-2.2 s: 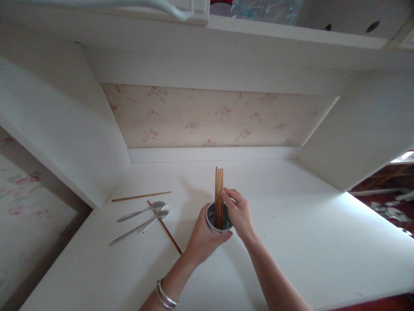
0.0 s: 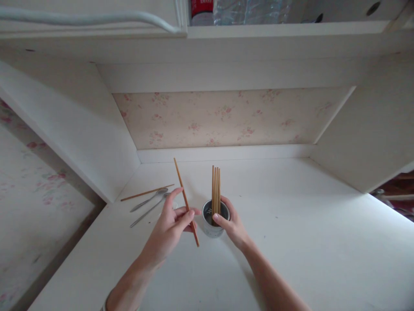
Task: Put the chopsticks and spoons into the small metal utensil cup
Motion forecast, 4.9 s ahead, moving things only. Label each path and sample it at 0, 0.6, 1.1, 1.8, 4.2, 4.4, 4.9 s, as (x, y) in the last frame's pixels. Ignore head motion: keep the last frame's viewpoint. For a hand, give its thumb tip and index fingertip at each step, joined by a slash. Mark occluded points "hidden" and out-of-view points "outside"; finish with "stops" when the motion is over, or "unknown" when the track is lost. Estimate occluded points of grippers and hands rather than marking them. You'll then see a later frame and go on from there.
reddish-brown wooden chopstick: (186, 202) (204, 180) (211, 192) (212, 192) hidden hidden hidden
light wooden chopstick: (148, 193) (148, 193) (148, 193) (148, 193) (213, 170) (230, 183) (219, 193)
left hand: (194, 209)/(184, 191) (210, 184)/(211, 185) (214, 198)/(216, 197) (214, 204)/(214, 194) (214, 232)/(210, 198) (217, 231)/(211, 200) (219, 229)/(211, 198)
right hand: (213, 215)/(216, 199) (213, 216)/(215, 198) (213, 216)/(215, 197) (214, 215)/(215, 196) (206, 175)/(226, 155) (230, 175)/(231, 172) (219, 191)/(215, 192)

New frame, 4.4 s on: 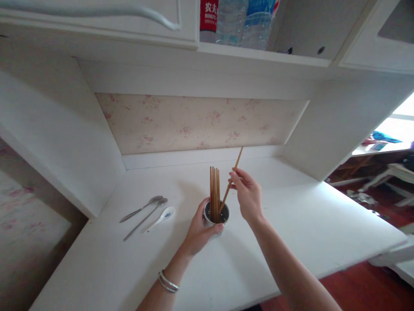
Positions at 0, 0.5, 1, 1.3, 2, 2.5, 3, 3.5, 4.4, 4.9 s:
light wooden chopstick: (231, 181) (220, 191) hidden hidden hidden hidden hidden hidden hidden hidden
round-bowled long metal spoon: (146, 218) (146, 218) (146, 218) (146, 218) (152, 209) (167, 181) (212, 199) (212, 204) (207, 200) (207, 200)
left hand: (224, 226)/(213, 198) (225, 224)/(213, 197) (226, 224)/(215, 196) (222, 229)/(210, 199) (160, 208)/(159, 212) (171, 170)/(166, 172) (213, 193)/(211, 195) (212, 199)/(211, 200) (226, 219)/(216, 195) (225, 223)/(211, 199)
right hand: (232, 173)/(231, 170) (221, 189)/(216, 190) (225, 200)/(218, 191) (220, 208)/(215, 197) (222, 207)/(217, 196) (223, 207)/(218, 195) (223, 207)/(219, 195) (224, 208)/(219, 194) (224, 206)/(219, 194) (160, 205)/(155, 206)

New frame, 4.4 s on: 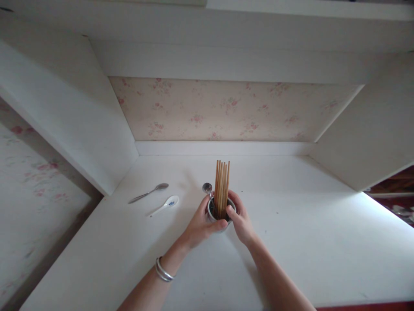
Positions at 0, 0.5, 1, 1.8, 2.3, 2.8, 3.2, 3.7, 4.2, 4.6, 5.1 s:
oval-bowled metal spoon: (149, 193) (149, 193) (141, 195) (231, 184) (228, 200) (235, 200) stops
white ceramic soup spoon: (166, 205) (166, 205) (166, 205) (166, 205) (166, 205) (166, 205) (165, 206) (165, 208) (213, 177) (221, 202) (219, 209)
left hand: (226, 221)/(219, 192) (226, 224)/(214, 195) (225, 225)/(214, 197) (227, 225)/(219, 197) (229, 224)/(220, 195) (228, 225)/(219, 193) (186, 199)/(186, 199) (171, 198)/(169, 202) (208, 165)/(202, 167) (218, 192)/(215, 196) (216, 201)/(211, 196)
right hand: (226, 205)/(224, 192) (156, 196)/(152, 196) (144, 195)/(142, 196) (234, 183)/(255, 176) (230, 195)/(230, 193) (219, 207)/(221, 193) (219, 209)/(222, 195) (220, 209)/(222, 195) (222, 208)/(224, 191) (236, 201)/(226, 190) (225, 215)/(224, 192)

